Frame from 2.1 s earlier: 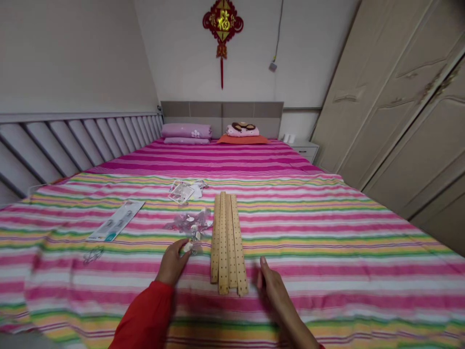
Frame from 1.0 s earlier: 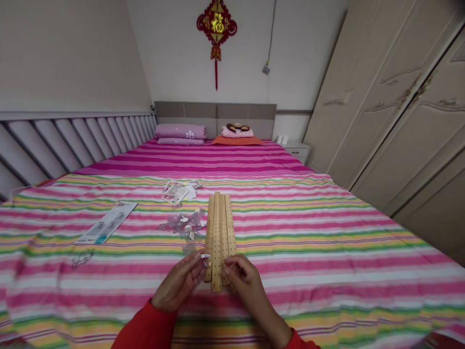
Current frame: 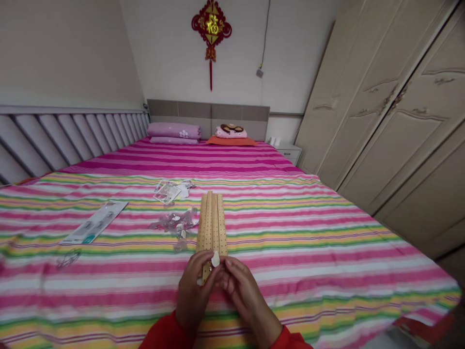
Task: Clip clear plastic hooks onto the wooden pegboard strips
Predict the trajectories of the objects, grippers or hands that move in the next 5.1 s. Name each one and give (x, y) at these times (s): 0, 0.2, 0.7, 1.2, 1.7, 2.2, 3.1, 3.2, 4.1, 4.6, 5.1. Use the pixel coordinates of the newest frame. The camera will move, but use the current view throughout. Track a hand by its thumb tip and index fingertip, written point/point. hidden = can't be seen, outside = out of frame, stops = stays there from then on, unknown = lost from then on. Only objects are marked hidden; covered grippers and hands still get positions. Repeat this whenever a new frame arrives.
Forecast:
clear plastic hook with white backing: (215, 260) (215, 259) (222, 258) (223, 263) (224, 261) (226, 266) stops
left hand: (215, 266)/(214, 256) (212, 266)/(214, 251) (219, 269)/(215, 250) (220, 260)/(218, 263) (224, 257)/(219, 258) (223, 262)/(222, 264) (221, 262)/(222, 264) (221, 263)/(222, 265) (220, 270)/(226, 262) (221, 271)/(227, 268) (177, 235)/(183, 234)
right hand: (226, 261)/(220, 259) (218, 267)/(214, 258) (225, 262)/(220, 259) (226, 263)/(220, 270) (228, 254)/(230, 259) (227, 258)/(231, 265) (229, 260)/(232, 266) (229, 260)/(232, 266) (226, 259)/(233, 265) (226, 260)/(231, 265) (234, 250)/(234, 265)

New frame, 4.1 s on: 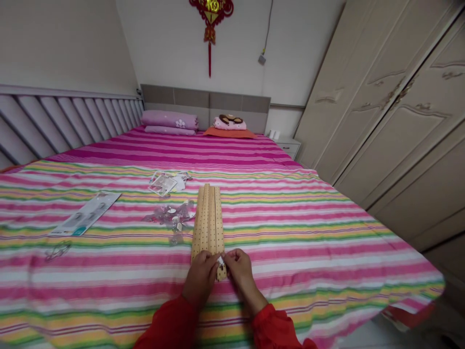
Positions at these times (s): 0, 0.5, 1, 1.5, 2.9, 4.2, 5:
clear plastic hook with white backing: hidden hidden hidden (173, 216) (221, 239) stops
left hand: (216, 263)/(222, 255) (217, 264)/(223, 261) (172, 228)/(178, 227) (176, 223)/(178, 226) (220, 236)/(215, 234) (218, 239)/(218, 238) (218, 240)/(222, 236)
right hand: (222, 252)/(229, 258) (222, 253)/(227, 258) (231, 244)/(230, 258) (232, 244)/(230, 257) (224, 235)/(225, 239) (221, 235)/(226, 239) (221, 234)/(228, 237)

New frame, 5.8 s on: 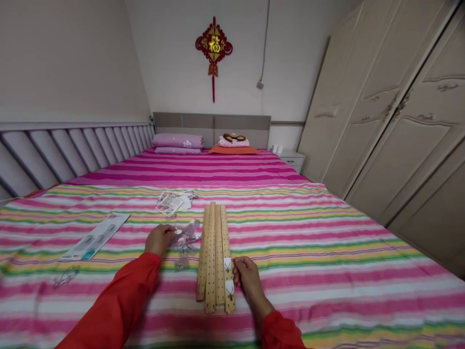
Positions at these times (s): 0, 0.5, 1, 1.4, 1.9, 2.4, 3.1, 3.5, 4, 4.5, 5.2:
clear plastic hook with white backing: (178, 232) (178, 230) (193, 240) (210, 252) (228, 266) (230, 275) (228, 269) (227, 259) (226, 246) stops
right hand: (235, 256)/(237, 264) (235, 255)/(236, 264) (235, 256)/(236, 262) (236, 256)/(236, 261) (227, 269)/(228, 257) (225, 284)/(227, 271) (234, 268)/(233, 267) (231, 255)/(232, 258) (228, 244)/(231, 244) stops

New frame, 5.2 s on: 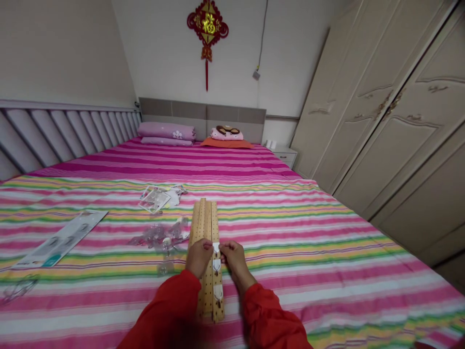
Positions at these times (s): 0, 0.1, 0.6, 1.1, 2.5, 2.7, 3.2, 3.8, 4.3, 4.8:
wooden pegboard strip: (216, 253) (216, 253) (216, 253) (216, 255) (224, 271) stops
clear plastic hook with white backing: (216, 249) (216, 249) (216, 249) (215, 249) (225, 265) stops
clear plastic hook with white backing: hidden hidden hidden hidden hidden hidden (171, 227) (220, 246) (227, 241) (225, 244)
left hand: (210, 248)/(213, 246) (210, 247)/(213, 246) (211, 247)/(213, 245) (210, 246)/(213, 244) (185, 239)/(185, 242) (182, 235)/(177, 243) (178, 228)/(171, 237) (219, 253)/(218, 257) (226, 243)/(224, 246) (226, 240)/(222, 242)
right hand: (219, 245)/(221, 246) (219, 245)/(222, 246) (218, 244)/(222, 247) (220, 241)/(222, 247) (229, 258)/(230, 260) (230, 256)/(230, 261) (232, 255)/(231, 260) (228, 247)/(227, 253) (232, 240)/(232, 246) (229, 241)/(231, 248)

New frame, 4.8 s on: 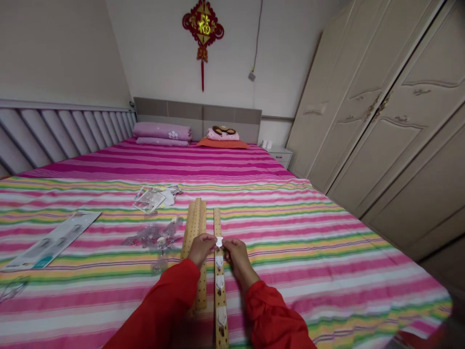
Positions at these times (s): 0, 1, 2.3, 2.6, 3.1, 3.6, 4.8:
left hand: (220, 238)/(216, 240) (217, 243)/(215, 242) (176, 231)/(175, 233) (158, 240)/(157, 242) (157, 243)/(163, 238) (157, 242)/(163, 241) (149, 227)/(143, 228)

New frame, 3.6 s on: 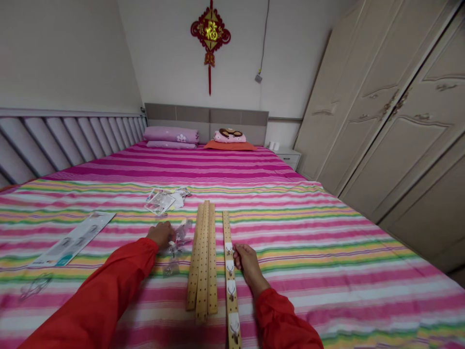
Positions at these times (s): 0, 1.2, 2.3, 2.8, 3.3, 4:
clear plastic hook with white backing: hidden (157, 229) (166, 245) (189, 243) (216, 250) (223, 243)
left hand: (168, 244)/(173, 243) (162, 229)/(155, 230) (167, 247)/(164, 248) (185, 249)/(187, 244) (214, 254)/(210, 251) (221, 249)/(222, 247)
right hand: (235, 242)/(236, 250) (236, 245)/(237, 254) (181, 257)/(174, 258) (196, 241)/(198, 246) (219, 243)/(219, 242) (226, 244)/(221, 236)

